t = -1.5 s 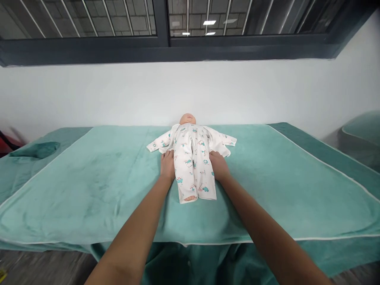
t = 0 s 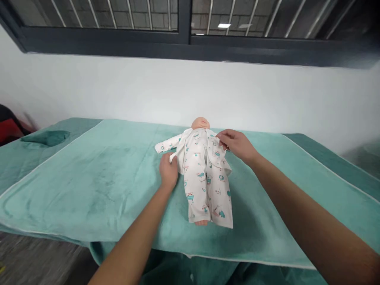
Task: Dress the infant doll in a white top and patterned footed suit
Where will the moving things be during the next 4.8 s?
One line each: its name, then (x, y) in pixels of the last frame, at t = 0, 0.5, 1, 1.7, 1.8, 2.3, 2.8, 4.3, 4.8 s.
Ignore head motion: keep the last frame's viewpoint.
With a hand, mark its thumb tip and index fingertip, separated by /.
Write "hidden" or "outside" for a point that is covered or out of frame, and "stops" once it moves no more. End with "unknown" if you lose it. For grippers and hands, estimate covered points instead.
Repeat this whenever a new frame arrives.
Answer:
left hand: (174, 156)/(175, 154) (185, 140)/(192, 142) (199, 126)/(198, 129) (201, 127)/(201, 125) stops
right hand: (218, 136)/(215, 140) (204, 131)/(207, 133) (204, 125)/(204, 128) (205, 126)/(205, 129) (204, 127)/(205, 128) (203, 126)/(204, 127) (204, 126)/(205, 127) (202, 130)/(204, 126) (202, 130)/(205, 127)

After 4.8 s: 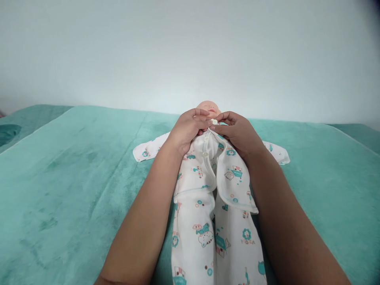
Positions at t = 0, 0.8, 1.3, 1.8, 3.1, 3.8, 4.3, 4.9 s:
left hand: (212, 125)/(210, 117) (211, 125)/(211, 117) (206, 124)/(213, 119) (200, 128)/(204, 123) (212, 147)/(212, 147) (212, 151)/(206, 145) (208, 164)/(206, 163) (213, 171)/(210, 171)
right hand: (212, 129)/(216, 122) (212, 124)/(219, 130) (214, 127)/(222, 130) (221, 120)/(225, 123) (215, 150)/(215, 144) (208, 157)/(210, 149) (207, 178)/(225, 179) (223, 179)/(229, 186)

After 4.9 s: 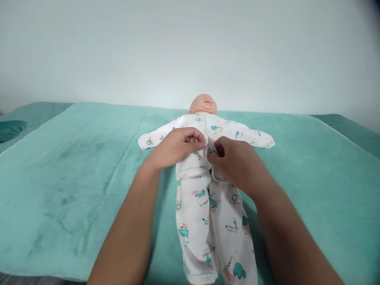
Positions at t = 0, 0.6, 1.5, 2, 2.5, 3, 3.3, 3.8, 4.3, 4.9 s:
white baby top with teal print: (208, 142) (206, 141) (210, 139) (206, 141) (205, 141) (205, 141) (206, 140) (205, 141) (204, 160) (209, 156)
left hand: (207, 145)/(205, 147) (212, 141)/(210, 143) (210, 145)/(208, 148) (209, 144)/(207, 148) (211, 143)/(206, 145) (214, 147)/(207, 146) (211, 146)/(207, 142) (207, 144)/(208, 141) (179, 182)/(187, 177) (161, 181)/(164, 172)
right hand: (215, 154)/(220, 159) (213, 142)/(214, 149) (215, 140)/(217, 148) (213, 141)/(215, 149) (212, 140)/(213, 148) (207, 152)/(212, 147) (207, 153)/(213, 146) (210, 142)/(213, 142) (235, 189)/(237, 176) (250, 186)/(248, 179)

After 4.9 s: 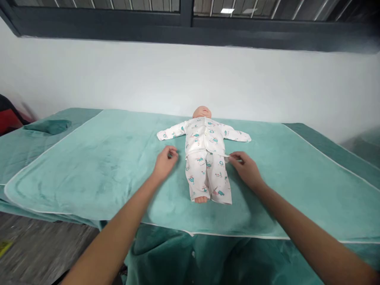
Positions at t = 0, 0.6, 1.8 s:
left hand: (175, 155)/(177, 151) (155, 135)/(158, 127) (205, 198)/(203, 192)
right hand: (230, 158)/(230, 156) (254, 137)/(253, 134) (220, 199)/(226, 193)

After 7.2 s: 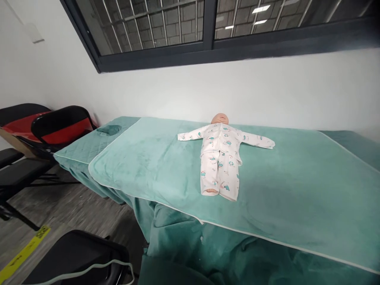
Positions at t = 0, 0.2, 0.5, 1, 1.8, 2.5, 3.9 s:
cream baby garment with pale green print: hidden (170, 237) (212, 184) (276, 151) (304, 167) stops

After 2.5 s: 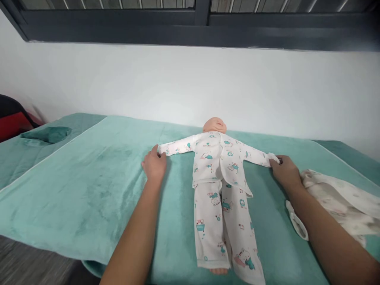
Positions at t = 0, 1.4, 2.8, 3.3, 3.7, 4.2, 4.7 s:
white baby pants with teal print: (225, 227) (224, 212) (223, 217) stops
left hand: (163, 153)/(158, 146) (220, 268)/(224, 259) outside unknown
right hand: (272, 160)/(274, 158) (239, 259)/(240, 230) outside unknown

